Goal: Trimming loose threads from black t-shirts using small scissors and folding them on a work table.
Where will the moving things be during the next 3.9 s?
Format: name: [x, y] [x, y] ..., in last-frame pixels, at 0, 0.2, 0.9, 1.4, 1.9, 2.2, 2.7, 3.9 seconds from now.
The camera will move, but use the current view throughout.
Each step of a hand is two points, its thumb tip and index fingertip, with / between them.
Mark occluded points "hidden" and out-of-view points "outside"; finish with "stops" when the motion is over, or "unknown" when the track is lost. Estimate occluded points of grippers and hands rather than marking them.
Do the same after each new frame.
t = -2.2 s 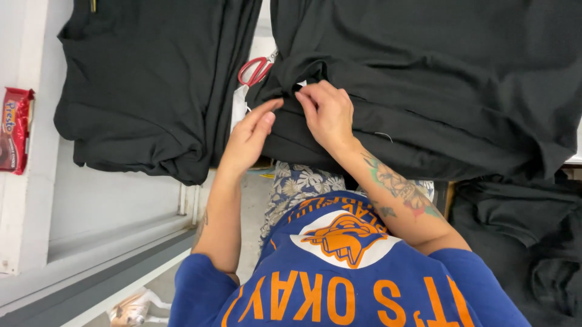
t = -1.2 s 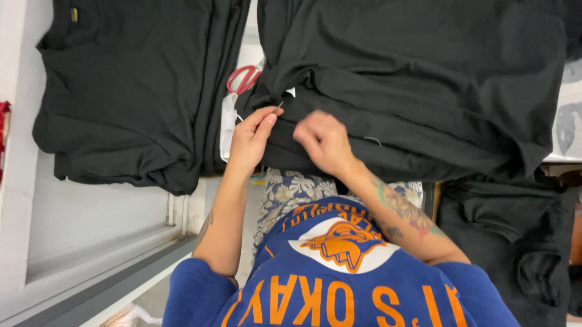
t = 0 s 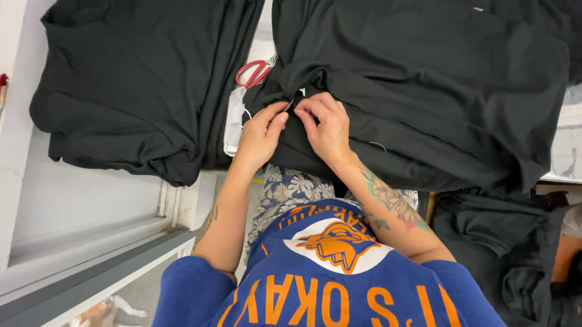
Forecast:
black t-shirt: [418, 62] [419, 62] [428, 82] [428, 82] [442, 89] [441, 87] [438, 85] [429, 86]
pink thread snips: [287, 106] [290, 102] [284, 86] [262, 82] [243, 80] [223, 63] [225, 66] [224, 70]
left hand: [284, 113]/[287, 104] [284, 108]/[289, 99] [305, 102]/[302, 79] [342, 165]/[344, 163] [286, 89]/[277, 66] [270, 70]/[267, 65] [278, 75]/[275, 60] [269, 69]/[265, 50]
right hand: [296, 108]/[298, 110] [290, 121]/[288, 124] [345, 143]/[346, 138] [410, 195]/[406, 185] [501, 183]/[560, 176] [579, 177]/[563, 191] [539, 178]/[571, 159] [524, 172]/[542, 169]

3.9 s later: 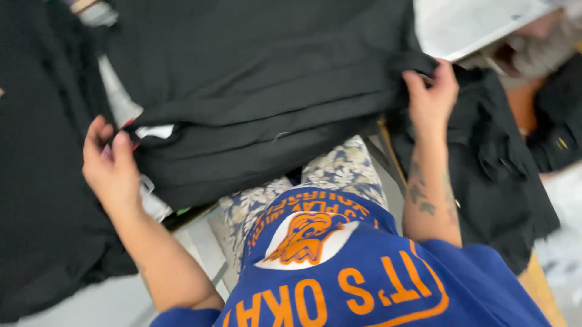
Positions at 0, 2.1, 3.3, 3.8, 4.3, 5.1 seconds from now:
black t-shirt: [268, 55] [310, 87] [260, 88] [279, 38] [279, 73] [273, 93]
right hand: [408, 71]/[421, 58] [540, 81]/[527, 54] [386, 53]/[364, 45] outside [426, 75]/[443, 68] [494, 36]/[505, 31]

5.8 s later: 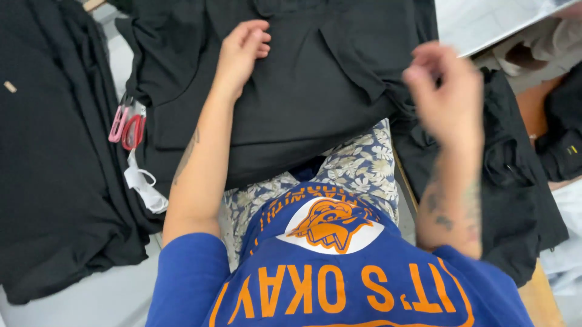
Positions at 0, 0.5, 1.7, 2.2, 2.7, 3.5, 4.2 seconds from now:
black t-shirt: [286, 77] [293, 83] [294, 85] [299, 72] [303, 77] [303, 71] [307, 71]
pink thread snips: [119, 121] [119, 121] [127, 106] [354, 84] [386, 104] [203, 80] [372, 28]
left hand: [261, 32]/[269, 23] [332, 35]/[334, 29] [131, 104]/[128, 105] [333, 96]/[342, 78] [368, 108]/[379, 101] [218, 70]/[225, 66] [358, 42]/[354, 31]
right hand: [409, 74]/[414, 56] [380, 96]/[389, 97] [381, 95]/[383, 93] [402, 86]/[404, 88] [409, 85]/[405, 89] [386, 107]/[399, 100] [446, 83]/[448, 92]

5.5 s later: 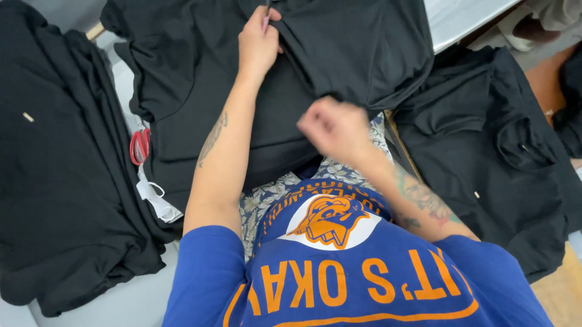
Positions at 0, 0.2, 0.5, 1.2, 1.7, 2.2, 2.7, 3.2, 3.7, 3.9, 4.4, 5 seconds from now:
pink thread snips: [266, 18] [257, 18] [278, 27] [305, 69] [305, 68] [311, 69] [330, 90] [336, 87] [309, 71] [308, 71] [304, 76] [304, 65]
left hand: [269, 32]/[280, 18] [262, 30]/[270, 24] [284, 38]/[286, 24] [313, 76]/[301, 88] [312, 75]/[296, 88] [315, 81]/[311, 64] [315, 89]/[331, 82] [326, 90]/[334, 81] [307, 80]/[311, 66] [307, 82]/[311, 68] [312, 82]/[303, 90] [310, 71]/[288, 83]
right hand: [312, 111]/[316, 113] [350, 28]/[348, 13] [345, 30]/[347, 2] [336, 86]/[337, 86] [339, 96]/[350, 74] [352, 78]/[348, 83] [352, 80]/[350, 83] [362, 75]/[356, 78] [342, 104]/[348, 89] [340, 86]/[339, 88] [337, 103]/[337, 108] [323, 81]/[325, 83]

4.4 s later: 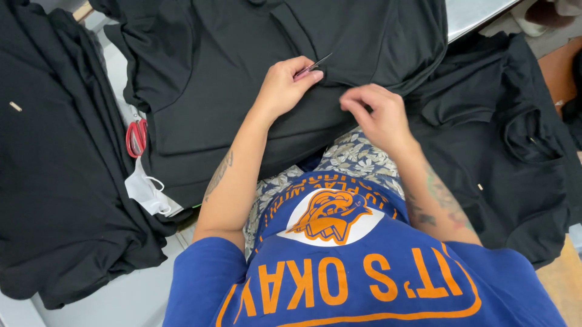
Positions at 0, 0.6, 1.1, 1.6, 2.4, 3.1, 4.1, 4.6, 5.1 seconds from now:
black t-shirt: [277, 68] [277, 72] [277, 69] [279, 70] [279, 73] [279, 73] [278, 66] [289, 62] [260, 75]
pink thread snips: [311, 67] [311, 55] [319, 83] [322, 79] [207, 76] hidden [140, 100] [128, 83] [141, 93]
left hand: [319, 74]/[310, 83] [316, 62]/[293, 75] [312, 88]/[314, 77] [315, 83]/[317, 74] [236, 66]/[231, 62] [356, 140]/[365, 135] [150, 100]/[133, 94] [130, 89]/[133, 94] [166, 90]/[179, 87]
right hand: [346, 99]/[345, 104] [331, 74]/[333, 76] [335, 69]/[336, 73] [335, 68]/[338, 73] [415, 217]/[400, 191] [471, 317]/[476, 285] unknown

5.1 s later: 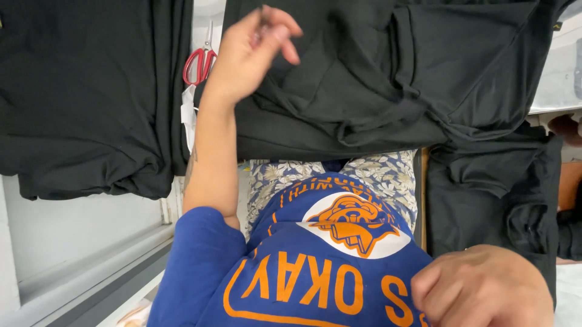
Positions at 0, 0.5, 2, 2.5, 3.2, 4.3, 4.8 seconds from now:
black t-shirt: [373, 64] [369, 78] [371, 94] [364, 95] [353, 96] [362, 97] [363, 97]
pink thread snips: [262, 25] hidden hidden [313, 70] [286, 76] hidden hidden
left hand: [289, 35]/[298, 38] [331, 116]/[335, 109] [384, 155]/[389, 160] [305, 78]/[311, 69] [298, 78]/[306, 78] [319, 179]/[322, 173] [300, 146]/[331, 138]

